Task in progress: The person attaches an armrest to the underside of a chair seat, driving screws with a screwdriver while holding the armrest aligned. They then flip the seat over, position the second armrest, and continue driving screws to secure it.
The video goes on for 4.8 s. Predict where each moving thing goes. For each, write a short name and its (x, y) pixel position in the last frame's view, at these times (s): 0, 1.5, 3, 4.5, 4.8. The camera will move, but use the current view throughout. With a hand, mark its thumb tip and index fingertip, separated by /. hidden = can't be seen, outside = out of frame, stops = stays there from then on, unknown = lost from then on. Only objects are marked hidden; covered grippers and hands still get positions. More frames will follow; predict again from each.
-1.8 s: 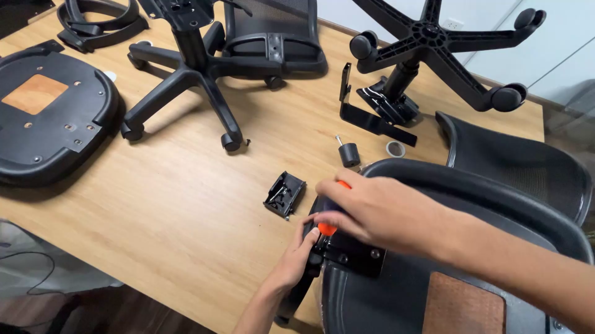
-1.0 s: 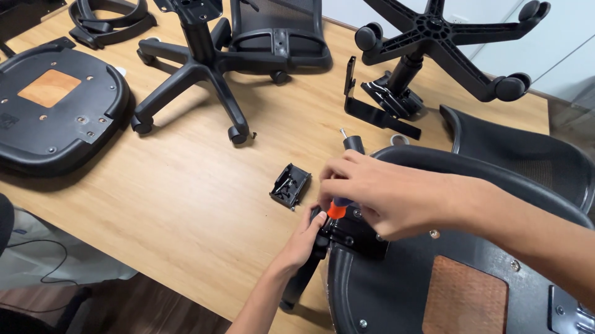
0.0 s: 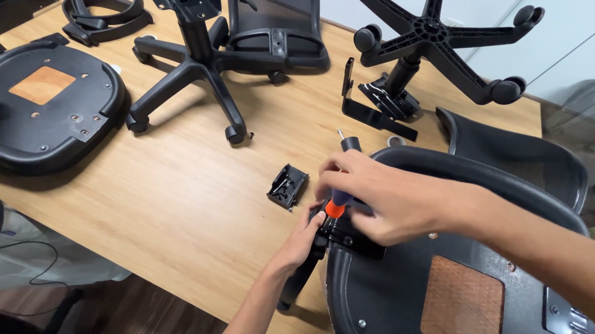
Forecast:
orange and blue screwdriver: (337, 204) (343, 203) (348, 195) hidden hidden
right hand: (353, 214)/(324, 201) (334, 194)/(329, 182) (344, 187)/(340, 161) (324, 232)/(336, 226) (325, 236)/(330, 224)

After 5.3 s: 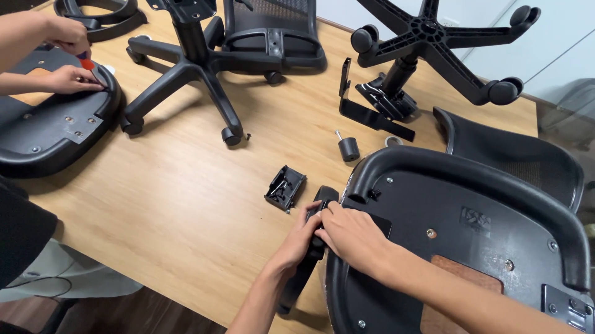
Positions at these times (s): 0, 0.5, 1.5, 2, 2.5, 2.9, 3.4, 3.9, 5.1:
orange and blue screwdriver: hidden (415, 290) hidden hidden hidden hidden (420, 284) hidden (398, 244)
black loop armrest: (305, 257) (306, 257) (308, 255) (310, 248) (308, 250) (308, 250) (303, 254) (306, 251) (307, 270)
left hand: (320, 213)/(324, 204) (321, 212)/(324, 204) (321, 212)/(326, 205) (322, 213)/(327, 204) (321, 213)/(326, 205) (321, 215)/(327, 205) (325, 211)/(329, 207) (330, 218)/(327, 216) (329, 230)/(327, 228)
right hand: (319, 235)/(329, 222) (322, 232)/(333, 224) (321, 235)/(330, 224) (321, 233)/(330, 221) (321, 234)/(330, 220) (324, 237)/(328, 225) (323, 247)/(328, 232) (318, 256)/(327, 232) (358, 188)/(348, 190)

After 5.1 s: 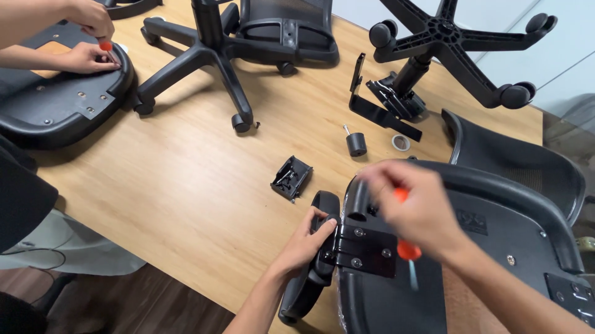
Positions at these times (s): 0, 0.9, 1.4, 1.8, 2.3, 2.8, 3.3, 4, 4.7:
orange and blue screwdriver: (406, 237) (358, 206) (361, 218) (363, 214) (372, 212) (412, 229) (342, 243) (431, 171) (504, 172)
right hand: (369, 179)/(359, 180) (356, 156)/(357, 156) (380, 227)/(363, 211) (361, 194)/(363, 180) (368, 205)/(369, 186) (385, 204)/(375, 188) (329, 256)/(337, 243) (416, 169)/(419, 152) (439, 191)/(413, 171)

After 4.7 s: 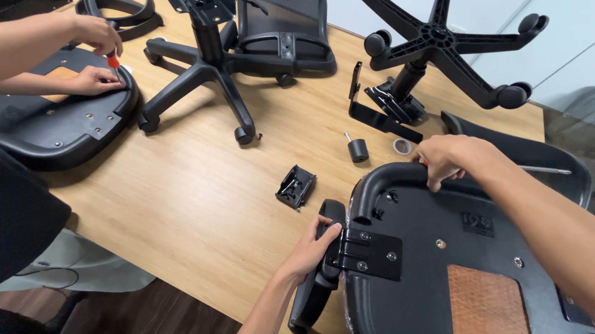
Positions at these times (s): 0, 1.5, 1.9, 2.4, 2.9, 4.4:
orange and blue screwdriver: (502, 166) (489, 149) (499, 151) (514, 160) (506, 154) (507, 157)
black loop armrest: (318, 269) (316, 268) (316, 273) (310, 295) (327, 282) (340, 287)
black chair seat with metal brackets: (470, 266) (478, 273) (492, 283) (511, 298) (503, 289) (499, 286)
left hand: (338, 225)/(335, 225) (325, 237)/(333, 231) (335, 288)/(321, 240) (300, 313)/(329, 300) (312, 299)/(335, 289) (352, 281)/(342, 239)
right hand: (439, 189)/(414, 170) (432, 199)/(413, 186) (441, 204)/(420, 186) (454, 210)/(428, 191) (447, 206)/(424, 190) (448, 204)/(431, 192)

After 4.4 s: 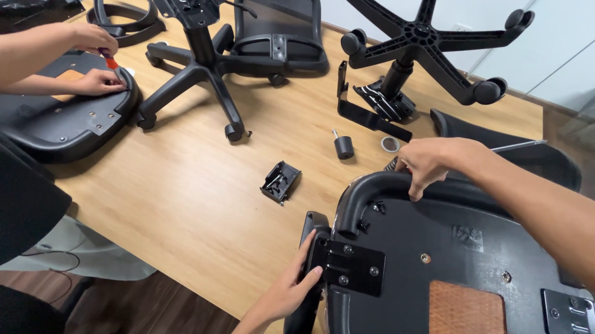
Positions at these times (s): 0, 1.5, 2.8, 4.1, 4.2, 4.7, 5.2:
orange and blue screwdriver: (476, 153) (385, 232) (388, 230) (331, 213) (327, 217) (330, 218) (335, 226)
black loop armrest: (308, 276) (308, 261) stops
left hand: (319, 270)/(314, 230) (320, 246)/(318, 220) (324, 247)/(324, 221) (326, 245)/(329, 219) stops
right hand: (417, 198)/(404, 187) (355, 239)/(344, 228) (323, 246)/(328, 232) (326, 203)/(332, 193) (325, 214)/(334, 196) (329, 213)/(346, 189) (335, 217)/(338, 194)

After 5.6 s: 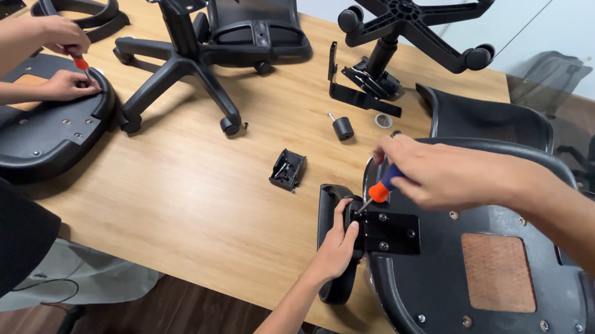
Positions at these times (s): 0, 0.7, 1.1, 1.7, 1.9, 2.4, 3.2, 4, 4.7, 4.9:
orange and blue screwdriver: (383, 187) (382, 201) (385, 202) (385, 193) (382, 198) (393, 200) (383, 196) (394, 201) (391, 198) (388, 200)
right hand: (390, 175)/(388, 158) (376, 182)/(393, 173) (375, 189)/(390, 173) (389, 175)/(403, 156) (379, 190)/(379, 168) (392, 176)/(405, 166) (387, 206)/(394, 187) (391, 183)/(409, 178) (397, 199)/(399, 176) (390, 199)/(397, 184)

